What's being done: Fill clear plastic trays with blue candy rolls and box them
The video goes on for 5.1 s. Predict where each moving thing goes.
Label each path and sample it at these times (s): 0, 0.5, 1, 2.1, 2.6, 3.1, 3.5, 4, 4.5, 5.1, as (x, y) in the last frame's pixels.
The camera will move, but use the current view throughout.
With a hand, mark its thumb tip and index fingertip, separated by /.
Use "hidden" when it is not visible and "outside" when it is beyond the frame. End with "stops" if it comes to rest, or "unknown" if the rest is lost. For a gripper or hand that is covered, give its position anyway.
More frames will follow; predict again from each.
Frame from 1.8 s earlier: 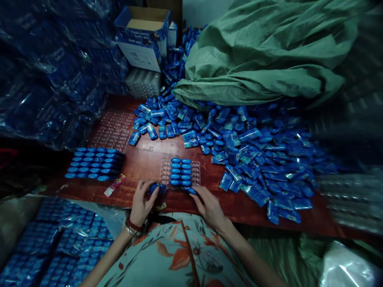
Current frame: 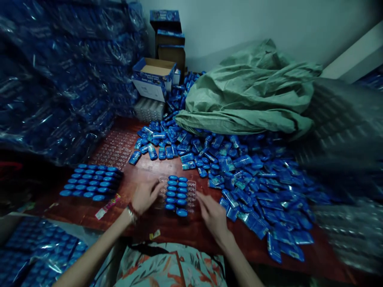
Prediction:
blue candy roll: (182, 213) (182, 213) (182, 213) (182, 213) (182, 213) (182, 213) (182, 213) (182, 213) (182, 213) (174, 231)
blue candy roll: (162, 153) (159, 153) (159, 153) (162, 182) (165, 179) (161, 181) stops
blue candy roll: (202, 172) (196, 162) (204, 185) (192, 184) (190, 182) (189, 187) stops
blue candy roll: hidden hidden hidden (150, 152) (150, 152) (150, 153) (138, 173) (156, 186) (161, 188) hidden
blue candy roll: hidden hidden (181, 162) (181, 162) (181, 162) (178, 163) (206, 188) (193, 195) (190, 192) (191, 188)
left hand: (164, 183)/(160, 189) (161, 161)/(164, 152) (157, 159)/(161, 153) (155, 185)/(163, 182) (162, 183)/(167, 182) (155, 152)/(149, 148) (138, 176)/(136, 170) (153, 190)/(158, 183) (157, 194)/(164, 190) (160, 195)/(163, 180)
right hand: (199, 199)/(194, 190) (195, 172)/(190, 166) (207, 189)/(205, 183) (200, 189)/(191, 183) (194, 187)/(189, 187) (178, 167)/(179, 160) (210, 194)/(209, 185) (201, 201)/(192, 194) (195, 198)/(189, 198) (184, 228)/(183, 222)

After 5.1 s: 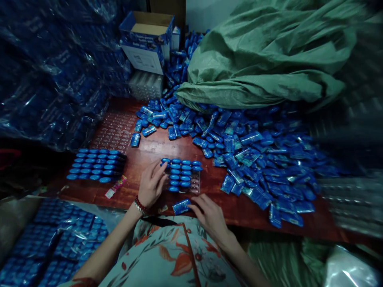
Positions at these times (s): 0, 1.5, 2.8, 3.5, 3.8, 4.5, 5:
blue candy roll: (181, 206) (188, 198) (182, 188) stops
blue candy roll: hidden hidden hidden hidden (174, 132) (155, 166) (164, 168)
blue candy roll: hidden hidden hidden hidden (183, 139) (201, 174) (199, 171)
left hand: (165, 174)/(168, 161) (188, 177)/(195, 166) (150, 137)/(143, 130) (172, 139)/(173, 131) (179, 131)/(178, 125) (153, 171)/(154, 167) (158, 173)/(165, 166)
right hand: (191, 203)/(190, 198) (193, 201)/(193, 194) (228, 181)/(241, 170) (195, 150)/(187, 145) (186, 142)/(181, 136) (205, 178)/(199, 172) (208, 176)/(199, 174)

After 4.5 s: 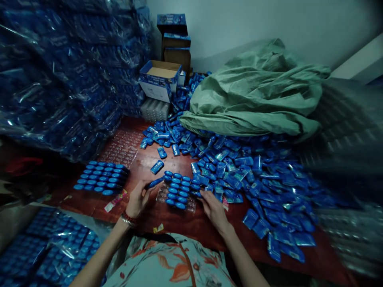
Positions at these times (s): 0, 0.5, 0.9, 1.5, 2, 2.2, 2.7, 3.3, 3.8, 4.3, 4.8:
blue candy roll: (156, 183) (164, 185) stops
blue candy roll: (157, 167) (157, 167) (157, 167) (157, 167) (150, 180) (146, 188) (162, 191) stops
blue candy roll: hidden hidden hidden hidden (205, 183) (202, 199) (192, 198) (190, 195) stops
blue candy roll: hidden hidden hidden hidden (164, 151) (164, 151) (164, 151) (164, 151) (149, 160) (147, 197) (157, 197)
blue candy roll: hidden hidden hidden hidden (196, 169) (196, 169) (196, 169) (196, 169) (209, 178) (194, 202) (189, 201)
left hand: (153, 187)/(154, 183) (157, 189)/(165, 183) (161, 193)/(170, 188) (155, 178)/(158, 167) unknown
right hand: (201, 198)/(196, 192) (204, 197)/(196, 194) (201, 198)/(193, 194) (199, 194)/(194, 186) (207, 189)/(203, 182) (208, 204)/(205, 197) (198, 207)/(190, 200) (198, 174)/(200, 174) (208, 182)/(206, 174) (203, 208)/(191, 201) (196, 205)/(187, 201)

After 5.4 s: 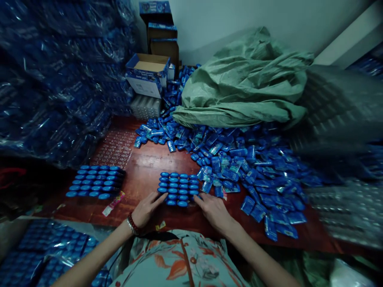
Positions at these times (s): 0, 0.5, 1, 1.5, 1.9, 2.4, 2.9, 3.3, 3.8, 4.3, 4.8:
blue candy roll: hidden hidden hidden hidden hidden (213, 174) (205, 172) (143, 199) (160, 201) (161, 198) hidden
blue candy roll: hidden hidden hidden hidden hidden (221, 174) (220, 201) (196, 205) (196, 203) (192, 202) hidden
left hand: (158, 203)/(168, 194) (159, 200)/(165, 190) (169, 181)/(171, 169) (173, 196)/(173, 179) (191, 180)/(193, 174) (204, 182)/(214, 170) (205, 174)/(205, 169) (142, 201)/(139, 195) (157, 208)/(163, 203) (160, 204)/(165, 195) (169, 179)/(163, 166)
right hand: (200, 202)/(193, 199) (202, 207)/(190, 198) (197, 210)/(193, 199) (196, 205)/(188, 198) (214, 187)/(211, 182) (219, 183)/(217, 173) (216, 204)/(220, 197) (205, 211)/(195, 204) (207, 210)/(193, 203) (193, 209)/(186, 200) (184, 184)/(187, 168)

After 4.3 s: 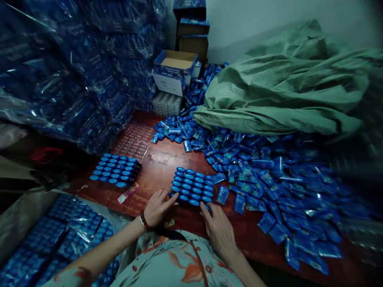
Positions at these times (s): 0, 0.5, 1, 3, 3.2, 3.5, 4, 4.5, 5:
clear plastic tray with blue candy rolls: (192, 187) (194, 186) (168, 190) hidden (114, 133) stops
stack of filled candy trays: (116, 171) (116, 171) (116, 171) hidden (118, 140) stops
clear plastic tray: hidden hidden hidden (164, 190) (163, 190) (172, 192) (178, 206) (142, 185) (141, 184)
clear plastic tray: hidden hidden hidden (156, 163) (157, 163) (164, 163) (185, 191) stops
blue candy roll: hidden hidden hidden (175, 156) (175, 156) (175, 156) (175, 156) (175, 156) (178, 165)
blue candy roll: hidden hidden hidden (174, 162) (174, 162) (181, 168) (209, 184) (190, 189) (206, 193)
left hand: (172, 201)/(178, 193) (184, 178)/(178, 164) (144, 191)/(144, 180) unknown
right hand: (205, 213)/(199, 202) (198, 185)/(203, 170) (184, 188)/(188, 176) (164, 192)/(158, 173) (171, 190)/(165, 180) (184, 177)/(181, 167) (208, 186)/(207, 178) (191, 192)/(187, 189) (209, 194)/(209, 192)

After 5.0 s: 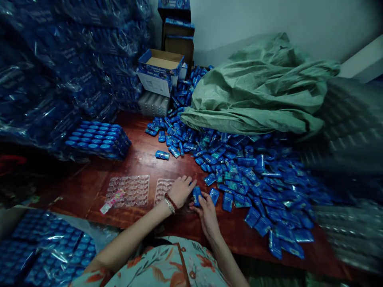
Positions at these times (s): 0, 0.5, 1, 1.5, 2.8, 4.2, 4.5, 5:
clear plastic tray: (169, 192) (169, 192) (169, 192) (183, 190) (183, 199) (177, 198) stops
blue candy roll: (162, 155) (162, 155) (162, 155) (162, 155) (162, 155) (162, 155) (164, 156) (167, 189)
blue candy roll: (167, 167) (171, 177) (168, 184) (172, 183) (174, 184) (176, 182) stops
blue candy roll: (196, 195) (200, 197) (205, 191) (186, 185) stops
blue candy roll: (214, 197) (214, 197) (214, 197) (214, 197) (214, 197) (214, 197) (203, 191) (211, 197)
left hand: (190, 189)/(196, 181) (171, 176)/(171, 168) (167, 188)/(169, 180) (164, 186)/(168, 182) (175, 194)/(172, 171) (161, 171)/(162, 164) (163, 157)/(162, 154) (164, 193)/(166, 186)
right hand: (199, 195)/(199, 193) (199, 202)/(202, 191) (206, 197)/(208, 185) (188, 214)/(184, 199) (226, 204)/(231, 196) (213, 186)/(209, 183) (203, 191)/(206, 183) (210, 199)/(212, 196)

